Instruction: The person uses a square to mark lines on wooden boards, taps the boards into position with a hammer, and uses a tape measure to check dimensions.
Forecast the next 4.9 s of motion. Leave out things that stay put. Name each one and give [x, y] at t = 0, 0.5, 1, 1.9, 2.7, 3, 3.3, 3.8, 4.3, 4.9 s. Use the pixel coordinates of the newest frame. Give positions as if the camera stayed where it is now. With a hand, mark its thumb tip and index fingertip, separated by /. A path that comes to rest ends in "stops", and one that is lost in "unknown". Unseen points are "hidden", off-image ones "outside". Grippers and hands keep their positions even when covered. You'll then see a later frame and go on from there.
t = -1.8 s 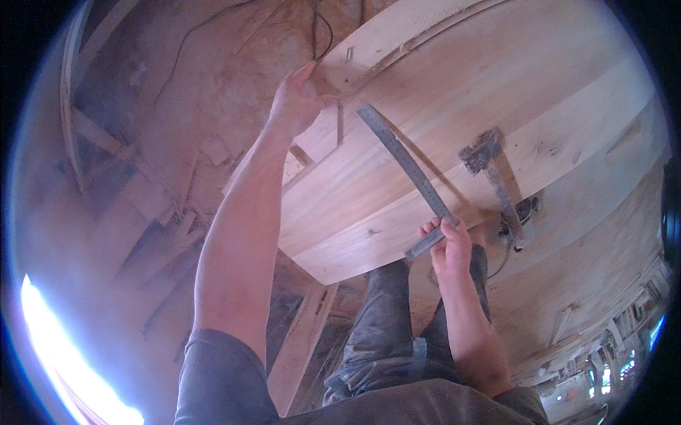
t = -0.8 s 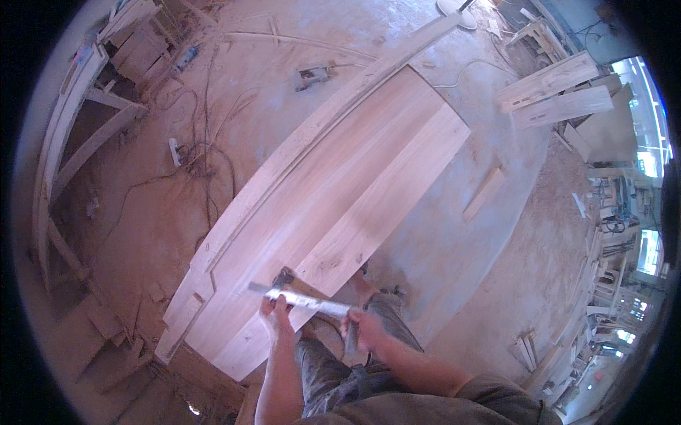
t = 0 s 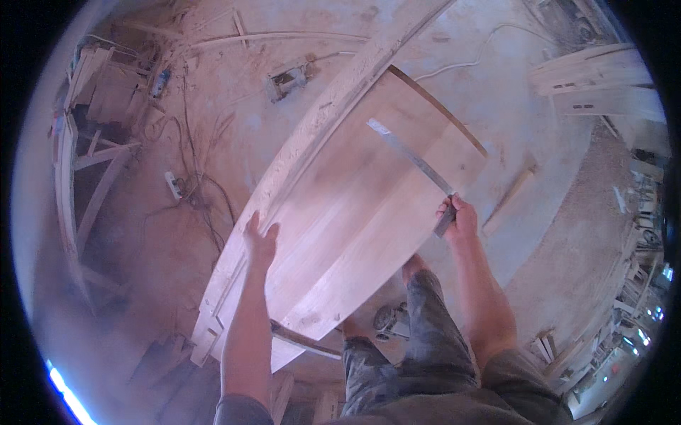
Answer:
metal try square: [422, 167] [423, 140] [420, 139] [423, 140] [423, 139] [423, 139] [421, 138] [432, 166] [372, 265] [288, 339]
left hand: [276, 227]/[255, 213] [365, 99]/[345, 71] [358, 100]/[347, 73] [359, 104]/[341, 67] [364, 104]/[344, 66] [363, 104]/[346, 66] [365, 103]/[347, 66] [364, 103]/[350, 66] [353, 248]/[351, 246] [290, 339]/[297, 339]
right hand: [455, 195]/[450, 196] [460, 168]/[453, 169] [459, 170]/[451, 171] [461, 167]/[453, 169] [461, 167]/[453, 169] [462, 166]/[453, 169] [461, 166]/[452, 170] [466, 199]/[458, 198] [415, 286]/[407, 285] [325, 321]/[318, 315]

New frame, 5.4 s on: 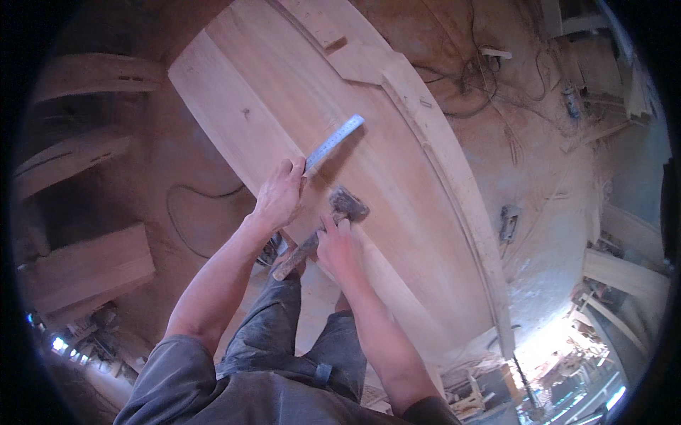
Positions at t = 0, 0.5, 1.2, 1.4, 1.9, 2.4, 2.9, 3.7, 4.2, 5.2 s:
metal try square: [306, 167] [325, 147] [325, 147] [326, 145] [325, 143] [326, 144] [324, 143] [326, 187] stops
wooden-handled hammer: [321, 232] [395, 246] [398, 244] [398, 245] [398, 245] [398, 245] [398, 245] [395, 242] [387, 248] [412, 147]
left hand: [303, 181]/[303, 163] [325, 160]/[326, 145] [327, 159]/[328, 144] [327, 157]/[328, 142] [325, 154]/[326, 142] [323, 155]/[327, 140] [323, 152]/[326, 140] [320, 196]/[331, 182] [384, 77]/[399, 52] [380, 84]/[403, 59]
right hand: [323, 234]/[328, 219] [390, 248]/[393, 241] [390, 249]/[393, 243] [388, 250]/[392, 243] [388, 250]/[390, 240] [388, 251]/[390, 240] [388, 250]/[390, 242] [387, 245]/[389, 235] [377, 259]/[381, 252] [406, 173]/[420, 164]

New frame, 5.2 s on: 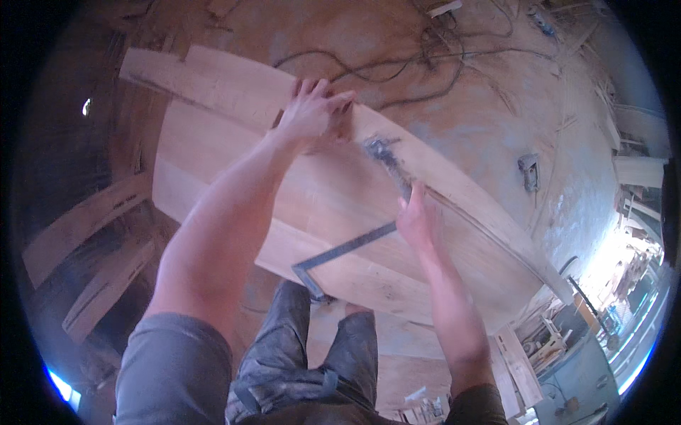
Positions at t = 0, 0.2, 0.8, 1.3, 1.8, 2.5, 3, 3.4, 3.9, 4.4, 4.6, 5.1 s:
metal try square: [336, 252] [336, 252] [336, 252] [339, 277] [487, 329] [508, 306] [511, 304] [508, 302] stops
wooden-handled hammer: [400, 181] [401, 189] [403, 241] [459, 299] [463, 304] stops
left hand: [341, 133]/[352, 94] [344, 132]/[356, 90] [322, 146]/[317, 115] [331, 256]/[333, 233] [488, 300]/[481, 277] [515, 246]/[534, 231] [525, 258]/[540, 235] [528, 268]/[545, 248] [530, 271]/[545, 250] stops
right hand: [404, 210]/[414, 194] [400, 206]/[412, 195] [397, 265]/[403, 256] [439, 311]/[449, 299] [452, 351]/[460, 343] [484, 324]/[483, 319] stops

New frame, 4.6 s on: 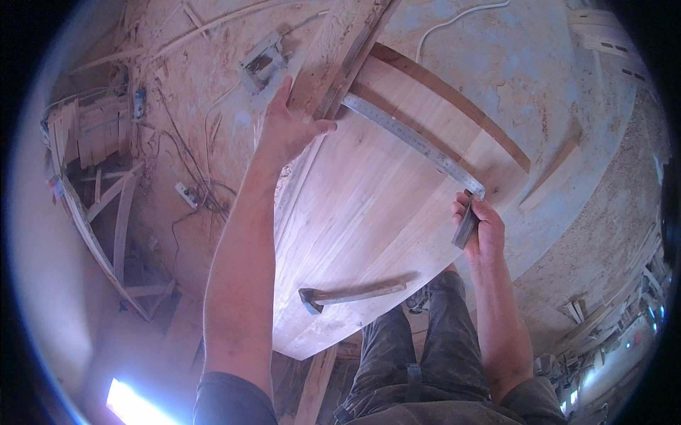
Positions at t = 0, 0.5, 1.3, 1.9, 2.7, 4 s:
metal try square: [428, 149] [427, 148] [420, 199] [381, 221] stops
wooden-handled hammer: [345, 296] [345, 296] [345, 296] [343, 296] [327, 229] [324, 195]
left hand: [330, 126]/[289, 82] [333, 126]/[294, 80] [336, 125]/[299, 84] [338, 122]/[307, 80] [329, 123]/[323, 83] [329, 130]/[318, 84]
right hand: [478, 195]/[467, 192] [477, 195]/[467, 190] [470, 222]/[463, 220] [363, 299]/[354, 286] [382, 227]/[381, 208] [385, 196]/[385, 186]

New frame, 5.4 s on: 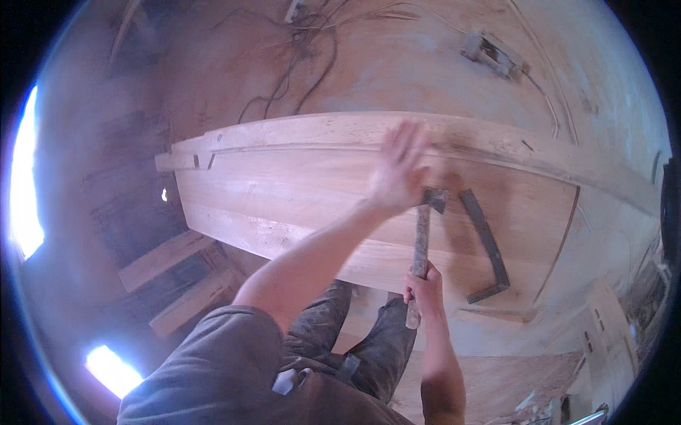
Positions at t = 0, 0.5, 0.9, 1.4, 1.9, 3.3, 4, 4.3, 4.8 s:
wooden-handled hammer: [421, 244] [427, 203] [421, 173] [435, 208] [420, 166] [334, 146] [306, 153] [346, 216] [371, 248]
left hand: [427, 170]/[429, 134] [298, 167]/[289, 143] [289, 166]/[279, 145] [290, 167]/[279, 145] [295, 166]/[281, 143] [264, 177]/[251, 163] [263, 179]/[251, 166] [260, 179]/[249, 166] [320, 184]/[305, 169]
right hand: [409, 277]/[411, 271] [406, 233]/[416, 230] [391, 205]/[404, 198] [396, 219]/[412, 213] [397, 205]/[411, 197] [319, 178]/[327, 164] [293, 177]/[301, 168] [332, 245]/[345, 241] [466, 292]/[475, 298]

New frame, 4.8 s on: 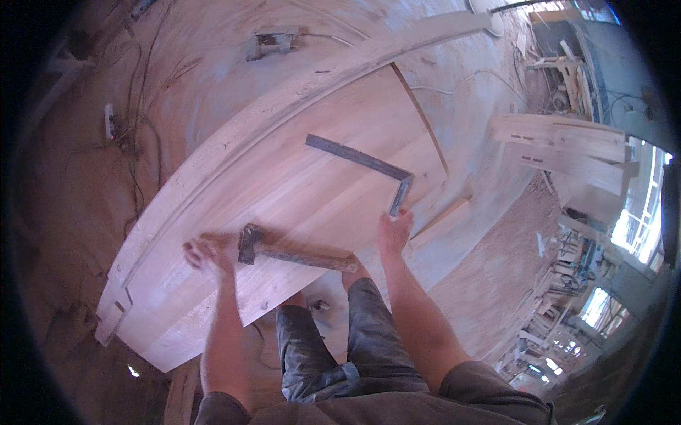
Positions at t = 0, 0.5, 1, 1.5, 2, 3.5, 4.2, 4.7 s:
metal try square: [371, 163] [376, 177] [372, 227] [370, 214] [294, 269] [175, 372] [223, 395] hidden
wooden-handled hammer: [289, 255] [287, 250] [300, 223] [300, 237] [287, 336] [180, 349] stops
left hand: [212, 242]/[191, 240] [259, 241]/[239, 226] [260, 241]/[248, 222] [270, 300]/[261, 296] [307, 372]/[314, 364] [331, 393]/[335, 385] outside outside
right hand: [385, 213]/[398, 211] [384, 222]/[388, 223] [395, 240]/[399, 243] [372, 213]/[376, 216] [310, 244]/[313, 249] [170, 379]/[168, 380] [198, 339]/[198, 331] [187, 377]/[184, 368]

